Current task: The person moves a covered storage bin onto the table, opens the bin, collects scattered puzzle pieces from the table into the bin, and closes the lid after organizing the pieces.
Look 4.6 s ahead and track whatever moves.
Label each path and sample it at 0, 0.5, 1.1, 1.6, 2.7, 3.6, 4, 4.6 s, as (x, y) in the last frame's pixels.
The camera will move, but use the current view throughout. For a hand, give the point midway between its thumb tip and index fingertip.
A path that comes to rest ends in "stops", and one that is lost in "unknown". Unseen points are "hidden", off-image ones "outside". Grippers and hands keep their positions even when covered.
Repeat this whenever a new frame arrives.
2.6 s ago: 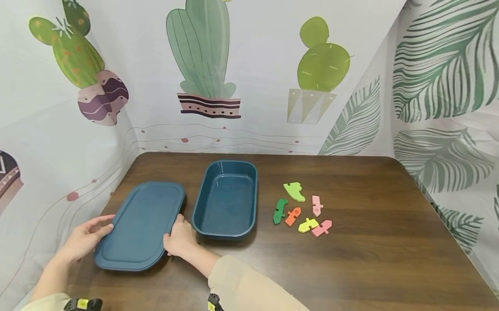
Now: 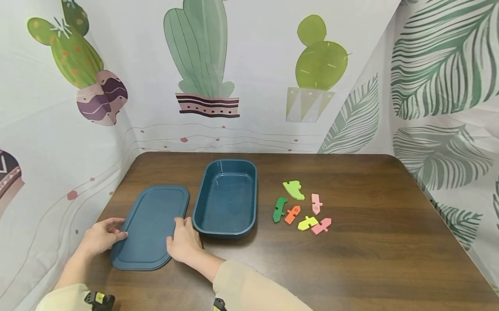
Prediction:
left hand: (125, 229) (124, 226) (129, 216) (138, 209) (170, 198) (193, 195) (197, 196) (201, 197)
right hand: (172, 228) (166, 233) (165, 236) (170, 232) (208, 212) (241, 206) (255, 202) (276, 198)

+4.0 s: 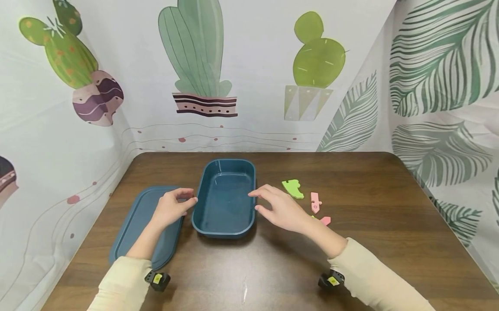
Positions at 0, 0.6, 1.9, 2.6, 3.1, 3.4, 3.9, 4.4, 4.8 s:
right hand: (254, 202) (274, 197) (288, 206) (306, 218) (314, 227) (318, 231) stops

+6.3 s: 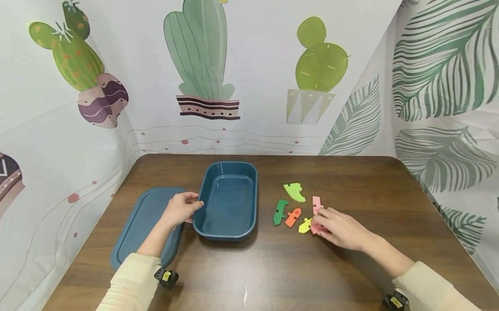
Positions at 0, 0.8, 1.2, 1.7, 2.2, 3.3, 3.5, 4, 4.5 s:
pink arrow-shaped puzzle piece: (317, 228) (315, 213) (309, 208) (303, 202) (293, 196) (265, 193) (260, 193) (248, 191) (240, 195)
right hand: (319, 232) (316, 217) (310, 211) (305, 206) (294, 200) (267, 196) (262, 196) (249, 194) (241, 197)

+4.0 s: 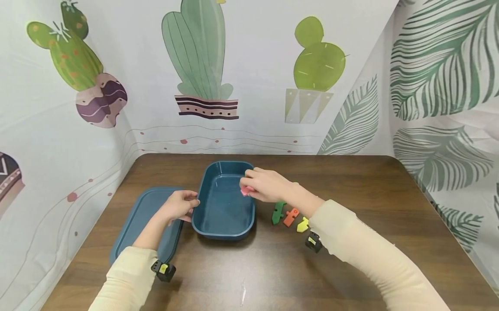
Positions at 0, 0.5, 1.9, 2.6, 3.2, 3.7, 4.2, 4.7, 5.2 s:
pink arrow-shaped puzzle piece: (246, 190) (238, 194) (222, 204) (219, 208) (226, 215) stops
right hand: (248, 193) (240, 197) (223, 206) (221, 210) (216, 208) (214, 212) (219, 211) (228, 209) (240, 209)

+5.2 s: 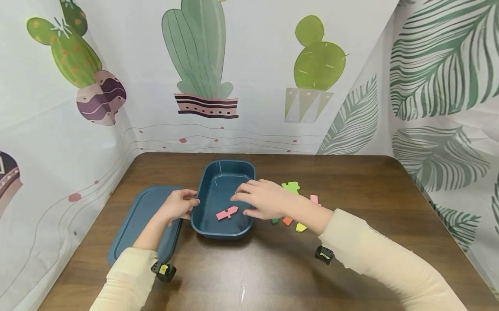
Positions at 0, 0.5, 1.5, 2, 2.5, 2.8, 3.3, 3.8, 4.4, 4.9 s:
right hand: (240, 208) (255, 207) (280, 214) (289, 218) (296, 226) (299, 229) stops

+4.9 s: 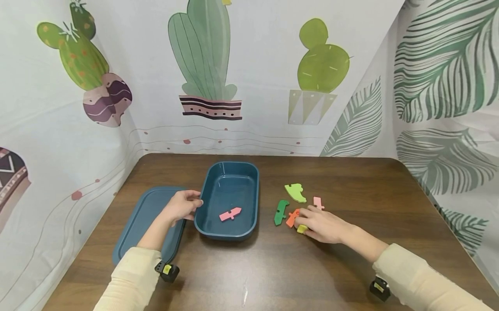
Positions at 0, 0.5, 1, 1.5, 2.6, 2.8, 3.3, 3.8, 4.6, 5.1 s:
yellow puzzle piece: (302, 228) (300, 224) (298, 221) (296, 213) (284, 202) (281, 200) (275, 196) (268, 192) (257, 190) (249, 190)
right hand: (304, 232) (300, 228) (298, 225) (297, 217) (285, 206) (282, 204) (276, 199) (269, 195) (257, 193) (250, 194)

